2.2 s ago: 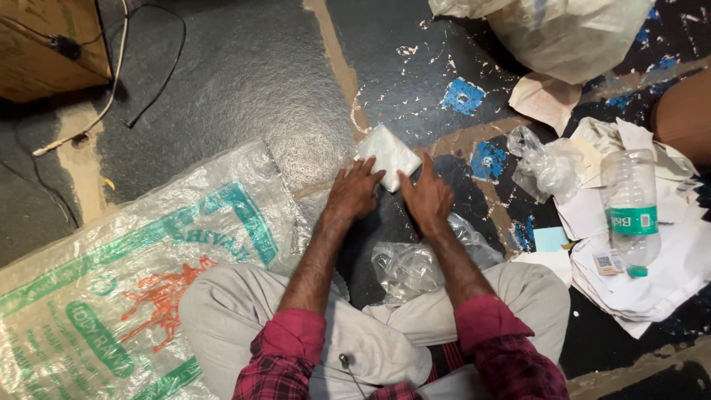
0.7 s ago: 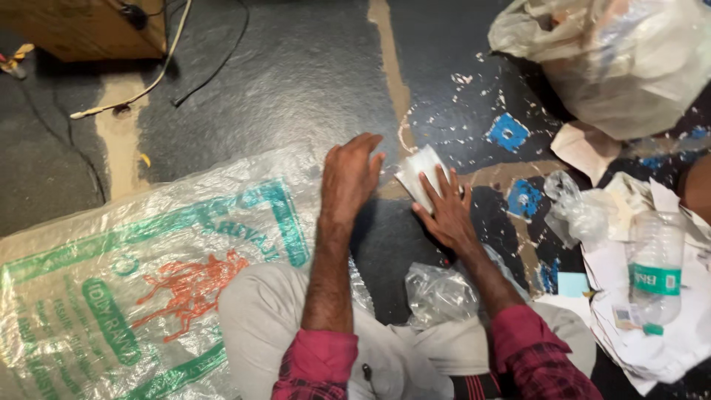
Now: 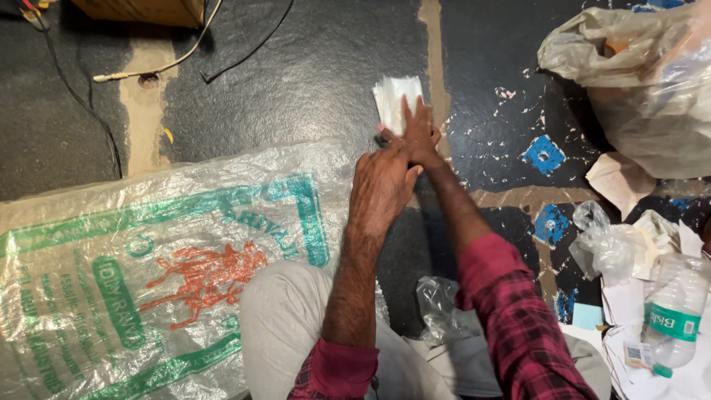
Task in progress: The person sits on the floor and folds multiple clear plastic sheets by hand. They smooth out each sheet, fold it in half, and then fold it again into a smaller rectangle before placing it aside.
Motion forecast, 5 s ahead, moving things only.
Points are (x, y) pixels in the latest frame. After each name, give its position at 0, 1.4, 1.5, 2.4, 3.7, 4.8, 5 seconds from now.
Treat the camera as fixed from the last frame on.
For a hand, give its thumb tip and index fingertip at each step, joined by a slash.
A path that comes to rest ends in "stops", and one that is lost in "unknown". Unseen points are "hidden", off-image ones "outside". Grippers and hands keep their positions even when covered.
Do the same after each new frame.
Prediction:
folded whitish plastic rectangle: (400, 103) (435, 112) stops
clear plastic sheet: (442, 308) (565, 280) (594, 263) (522, 196) (505, 204) (485, 228) (486, 231)
left hand: (419, 171)/(411, 146) (533, 296)/(521, 238) (527, 307)/(518, 250) (488, 214)/(481, 174) (544, 275)/(549, 259) (448, 188)/(453, 159) (450, 187)/(455, 159)
right hand: (379, 126)/(407, 90) (615, 319)/(617, 305) (633, 304)/(634, 293) (567, 237)/(564, 226) (567, 246)/(587, 220) (548, 255)/(560, 232) (559, 246)/(561, 227)

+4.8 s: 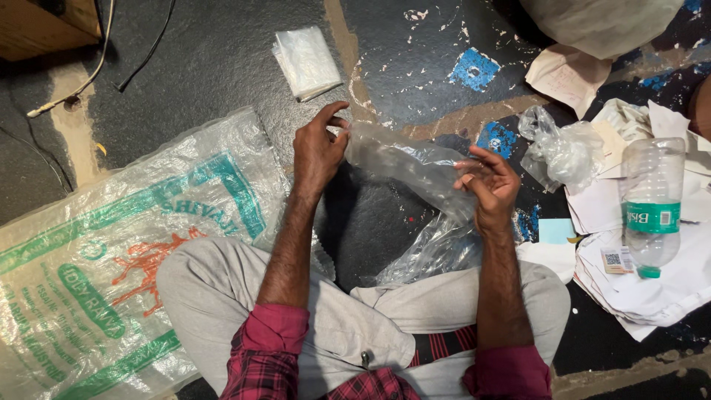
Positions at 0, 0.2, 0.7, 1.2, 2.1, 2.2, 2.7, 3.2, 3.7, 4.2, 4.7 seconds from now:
clear plastic sheet: (409, 166) (410, 168) (402, 146) (398, 136) (403, 128) (403, 129) (426, 133) (458, 205) (416, 215) (387, 207) (372, 206)
left hand: (348, 134)/(344, 104) (348, 132)/(343, 103) (327, 118)/(330, 115) (331, 132)/(343, 130) (336, 125)/(332, 107) (332, 124)/(332, 108) (388, 147)/(385, 144) (481, 263)/(488, 262) (476, 279)/(483, 275) (447, 265)/(454, 259) (438, 259)/(446, 252)
right hand: (466, 176)/(473, 149) (474, 164)/(475, 144) (464, 167)/(487, 141) (469, 165)/(473, 157) (465, 168)/(466, 160) (466, 168)/(466, 158) (482, 164)/(495, 151) (510, 207)/(514, 192) (495, 208)/(496, 185) (451, 194)/(446, 180) (441, 192)/(438, 179)

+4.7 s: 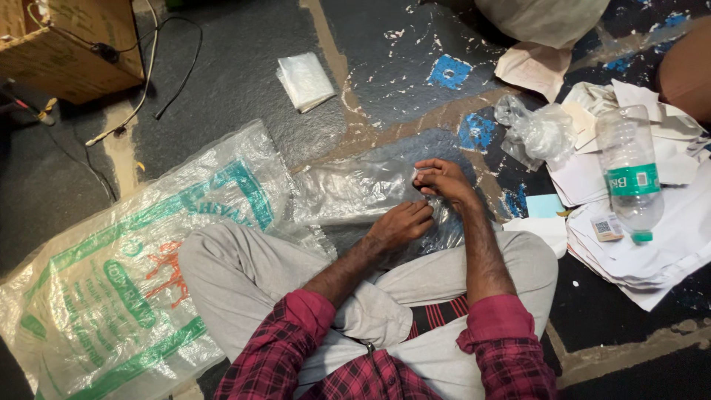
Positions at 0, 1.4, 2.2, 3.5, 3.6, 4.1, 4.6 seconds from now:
clear plastic sheet: (358, 191) (375, 182) (378, 152) (373, 148) (373, 148) (369, 158) (374, 159)
left hand: (419, 230)/(425, 222) (330, 152)/(311, 147) (316, 139)/(306, 106) (313, 141)/(311, 116) (312, 143)/(311, 116) (315, 143)/(301, 118) (309, 151)/(303, 121)
right hand: (420, 176)/(418, 167) (425, 163)/(425, 152) (454, 146)/(455, 133) (449, 141)/(448, 136) (448, 142)/(447, 137) (430, 159)/(429, 148) (444, 149)/(444, 143)

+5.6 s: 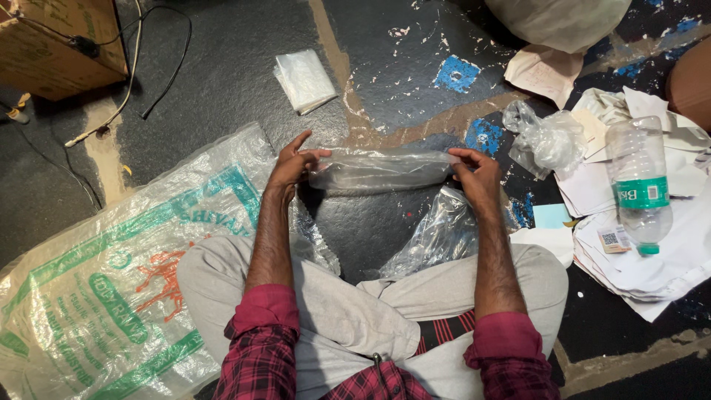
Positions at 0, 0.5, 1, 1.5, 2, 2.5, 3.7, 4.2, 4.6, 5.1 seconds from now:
clear plastic sheet: (383, 170) (382, 162) (380, 163) (380, 164) (392, 153) (398, 148) (402, 151) (409, 159) (407, 159) (398, 164)
left hand: (317, 158)/(309, 129) (324, 151)/(310, 129) (324, 153)/(311, 130) (309, 153)/(297, 123) (326, 137)/(328, 126) (335, 143)/(338, 119) (346, 141)/(356, 133) (350, 150)/(351, 146) (340, 140)/(349, 147) (327, 146)/(339, 148)
right hand: (452, 160)/(451, 152) (457, 149)/(454, 143) (461, 156)/(455, 142) (458, 153)/(455, 148) (471, 143)/(468, 139) (482, 133)/(480, 131) (491, 137)/(487, 134) (488, 140)/(485, 136) (487, 141)/(484, 138) (472, 156)/(474, 149)

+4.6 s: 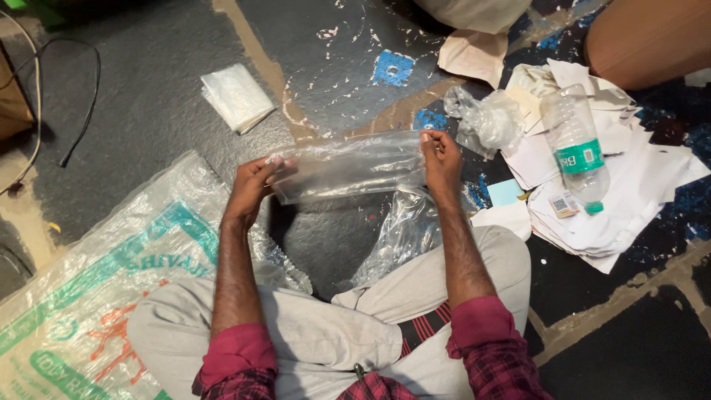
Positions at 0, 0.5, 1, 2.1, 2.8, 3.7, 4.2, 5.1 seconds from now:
clear plastic sheet: (350, 167) (344, 172) (340, 167) (303, 120) (310, 142) (310, 149) (306, 157) (303, 158)
left hand: (277, 160)/(289, 165) (267, 166)/(280, 166) (259, 151)/(260, 151) (320, 170)/(313, 149) (294, 181)/(302, 192) (303, 175)/(304, 181) (302, 182)/(305, 185) (298, 187)/(293, 180)
right hand: (424, 137)/(422, 134) (414, 152)/(415, 145) (416, 158)/(414, 149) (347, 201)/(358, 156) (361, 175)/(364, 165) (346, 183)/(358, 151) (353, 177)/(348, 163) (358, 189)/(344, 171)

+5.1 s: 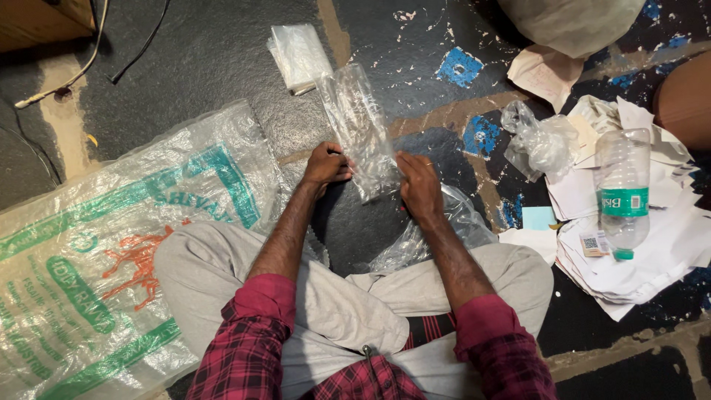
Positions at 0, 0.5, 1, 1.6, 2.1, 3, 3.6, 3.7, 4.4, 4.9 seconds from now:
left hand: (344, 158)/(340, 151) (347, 152)/(330, 141) (372, 158)/(376, 135) (382, 163)/(386, 140) (386, 165)/(389, 141) (383, 155)/(372, 129) (391, 157)/(389, 126) (392, 158)/(390, 126) (394, 168)/(392, 136) (397, 173)/(396, 140)
right hand: (405, 175)/(396, 155) (397, 183)/(390, 163) (388, 183)/(394, 178) (394, 175)/(398, 164) (396, 182)/(403, 157) (382, 204)/(390, 188) (400, 182)/(402, 177) (399, 183)/(403, 178) (418, 171)/(428, 142) (422, 158)/(424, 155)

